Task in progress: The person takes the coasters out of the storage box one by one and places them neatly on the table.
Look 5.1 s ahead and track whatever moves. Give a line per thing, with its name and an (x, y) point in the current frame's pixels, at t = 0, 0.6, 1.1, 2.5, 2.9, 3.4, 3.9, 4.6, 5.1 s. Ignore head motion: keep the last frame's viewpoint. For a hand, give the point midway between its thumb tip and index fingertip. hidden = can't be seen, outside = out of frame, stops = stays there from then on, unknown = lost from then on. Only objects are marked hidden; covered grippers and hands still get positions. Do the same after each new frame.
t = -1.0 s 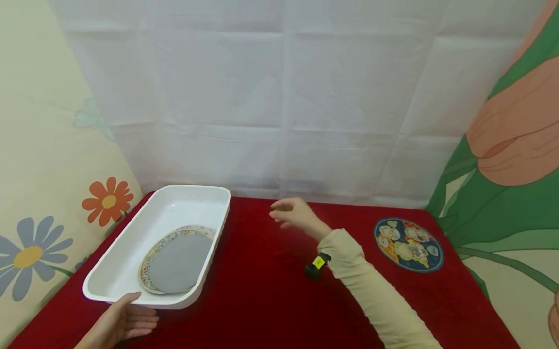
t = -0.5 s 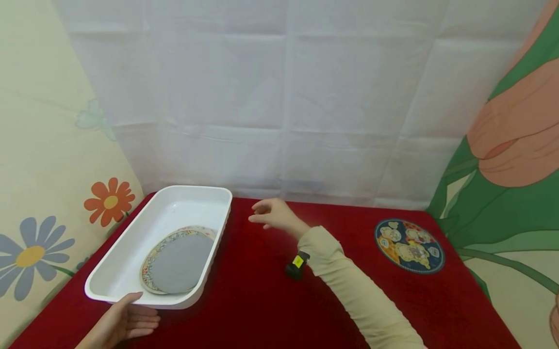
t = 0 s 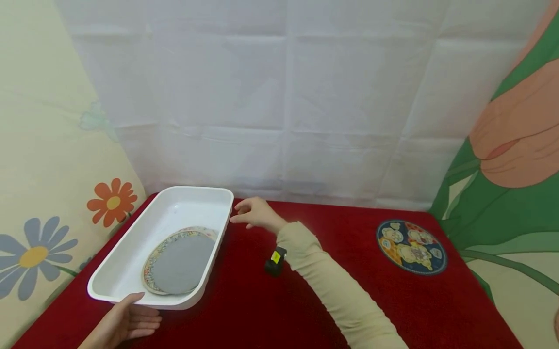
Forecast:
right hand: (232, 217) (209, 226) (194, 237) (189, 247) (194, 250) (196, 250) (197, 255) (197, 251) (201, 242)

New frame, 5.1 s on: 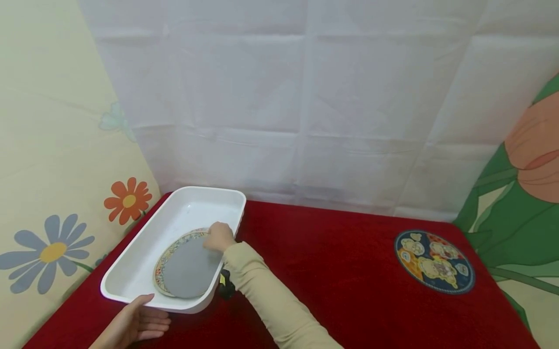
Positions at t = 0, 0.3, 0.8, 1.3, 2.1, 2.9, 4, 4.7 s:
plain gray round coaster: (191, 267) (191, 267) (191, 267) (191, 266) (192, 262) (193, 261) (202, 251) (201, 250)
right hand: (210, 245) (208, 245) (206, 246) (207, 242) (208, 238) (208, 237) (210, 229) (209, 227)

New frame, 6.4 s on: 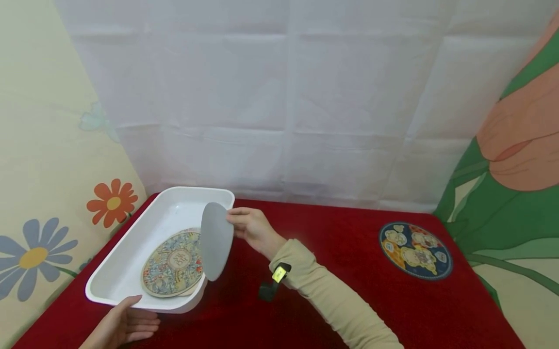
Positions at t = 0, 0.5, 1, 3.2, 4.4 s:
plain gray round coaster: (216, 240) (230, 239) (245, 239) (313, 227) (327, 219)
right hand: (226, 217) (240, 215) (257, 216) (330, 210) (347, 206)

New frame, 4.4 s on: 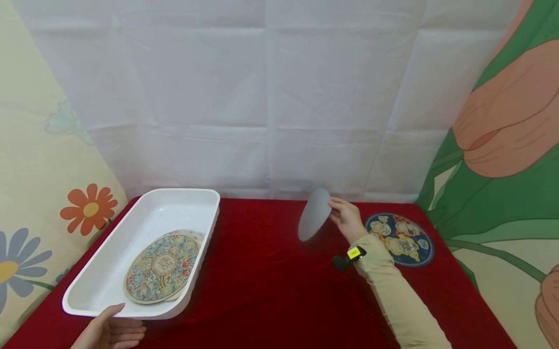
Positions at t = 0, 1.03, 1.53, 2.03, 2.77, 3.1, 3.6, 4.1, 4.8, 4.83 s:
plain gray round coaster: (314, 214) (329, 224) (332, 225) stops
right hand: (333, 200) (356, 212) (359, 216) (363, 217) (369, 213) (367, 210) (356, 208) (336, 206) (316, 202) (315, 202)

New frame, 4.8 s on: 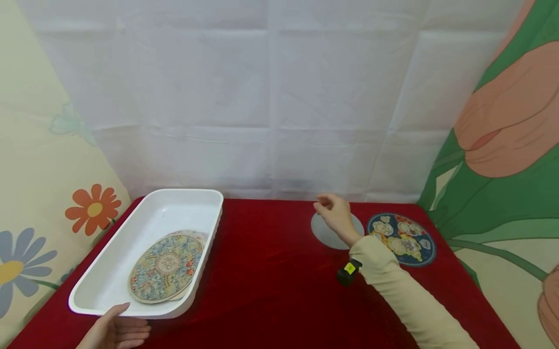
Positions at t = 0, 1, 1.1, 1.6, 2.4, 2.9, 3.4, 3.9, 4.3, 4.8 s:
right hand: (318, 202) (282, 212) (279, 212) (262, 212) (239, 216) (223, 219) (208, 221) (196, 227) (187, 238) (187, 244)

